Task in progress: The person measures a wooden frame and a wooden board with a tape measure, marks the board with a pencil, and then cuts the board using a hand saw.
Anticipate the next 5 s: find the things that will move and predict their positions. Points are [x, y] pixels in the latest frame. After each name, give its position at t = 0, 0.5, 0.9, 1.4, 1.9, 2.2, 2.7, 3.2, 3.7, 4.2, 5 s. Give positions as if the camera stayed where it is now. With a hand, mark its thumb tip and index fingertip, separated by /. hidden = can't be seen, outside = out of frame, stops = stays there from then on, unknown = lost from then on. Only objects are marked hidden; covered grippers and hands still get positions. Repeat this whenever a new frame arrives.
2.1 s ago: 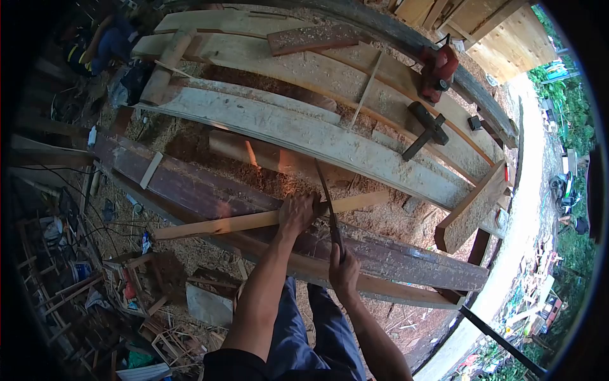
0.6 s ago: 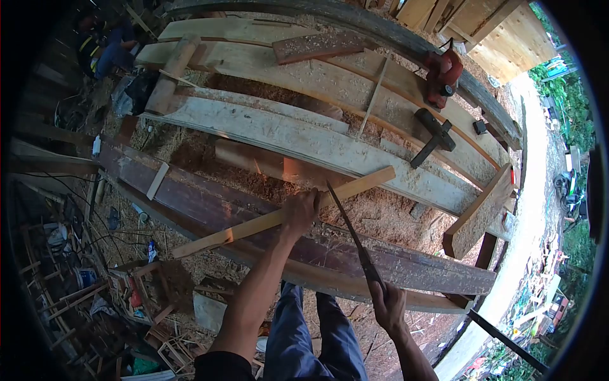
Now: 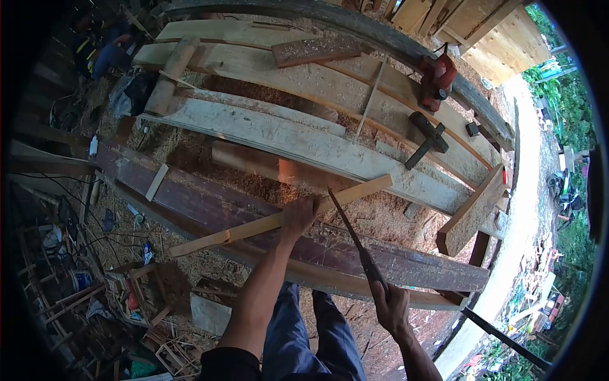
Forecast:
hand saw with wooden handle: [361, 250] [354, 248] [350, 222] [359, 252] [360, 286] [357, 295] [351, 273] [343, 270] [340, 282] [342, 283] [347, 276]
long thin light wooden board: [282, 218] [282, 219] [282, 219] [276, 227] [310, 254] [313, 256] [319, 258] [326, 257] [324, 257] stops
left hand: [319, 196]/[311, 201] [318, 197]/[311, 201] [317, 199]/[311, 201] [322, 209]/[316, 206] [340, 247]/[338, 235] [341, 257]/[343, 241] [341, 257]/[338, 250] [338, 253]/[339, 248] stops
right hand: [375, 280]/[379, 294] [367, 274]/[372, 290] [361, 233]/[370, 258] [374, 281]/[379, 294] [369, 322]/[369, 330] [366, 330]/[355, 339] [346, 303]/[342, 307] [337, 303]/[340, 310] [335, 317]/[336, 324] [337, 314]/[335, 320] [346, 306]/[340, 312]

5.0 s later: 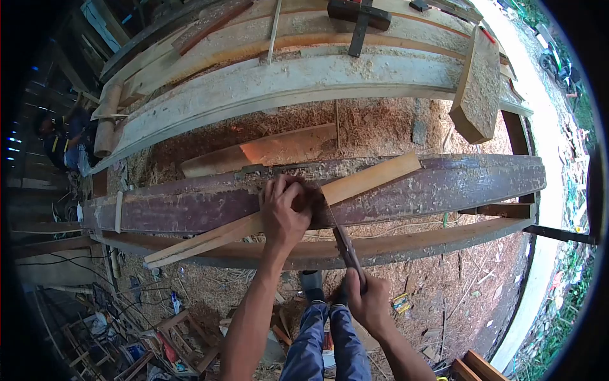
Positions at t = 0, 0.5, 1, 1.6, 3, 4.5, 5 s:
hand saw with wooden handle: [337, 227] [353, 264] [332, 217] [345, 245] [335, 212] [350, 250] [354, 235]
long thin light wooden board: [281, 212] [276, 212] [270, 216] [270, 216] [268, 217] [262, 218] [267, 211]
left hand: [305, 199]/[299, 195] [309, 193]/[299, 192] [305, 195]/[299, 192] [305, 195]/[301, 192] [302, 194]/[299, 190] [300, 191]/[296, 186] [300, 177]/[294, 181]
right hand: [354, 277]/[352, 290] [365, 313]/[363, 314] [351, 263]/[350, 286] [358, 298]/[355, 298] [358, 277]/[354, 273] [365, 294]/[366, 305] [378, 287]/[381, 301]

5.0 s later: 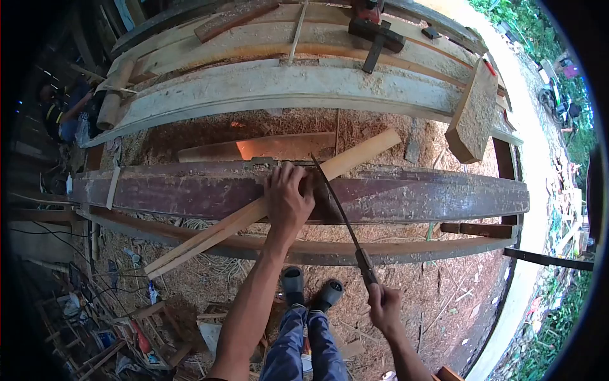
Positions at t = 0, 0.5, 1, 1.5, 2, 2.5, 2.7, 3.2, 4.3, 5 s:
hand saw with wooden handle: [351, 233] [362, 251] [400, 244] [399, 245] [383, 227] [360, 203] [356, 209] [376, 277] [376, 249] [359, 194]
long thin light wooden board: [274, 201] [274, 210] [289, 202] [291, 205] [304, 207] [301, 206] [300, 206] [300, 204] [299, 194] [295, 189]
left hand: [310, 173]/[303, 176] [316, 199]/[311, 184] [336, 186]/[334, 175] [337, 195]/[338, 187] [346, 204]/[351, 186] [335, 168]/[324, 150] [335, 170]/[327, 155] [334, 164]/[327, 157] [342, 180]/[341, 170] [329, 164]/[324, 161]
right hand: [371, 283]/[372, 298] [392, 300]/[385, 317] [431, 304]/[415, 325] [422, 299]/[408, 318] [396, 277]/[384, 293] [369, 253]/[361, 270] [363, 255]/[356, 273] [377, 328]/[367, 337] [383, 300]/[370, 314] [360, 248]/[353, 266]

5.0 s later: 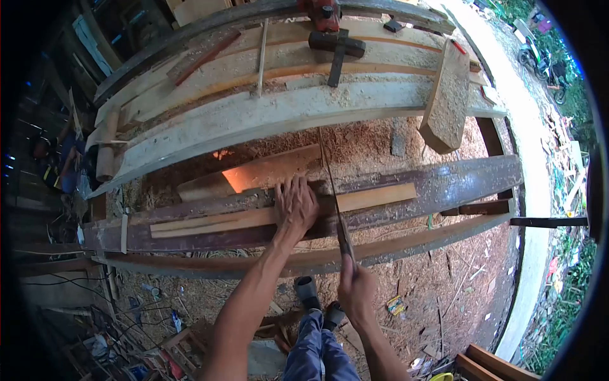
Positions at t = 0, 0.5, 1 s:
hand saw with wooden handle: [338, 210] [347, 235] [363, 273]
right hand: [345, 257]/[343, 273] [359, 280]/[359, 297] [375, 326]/[371, 341]

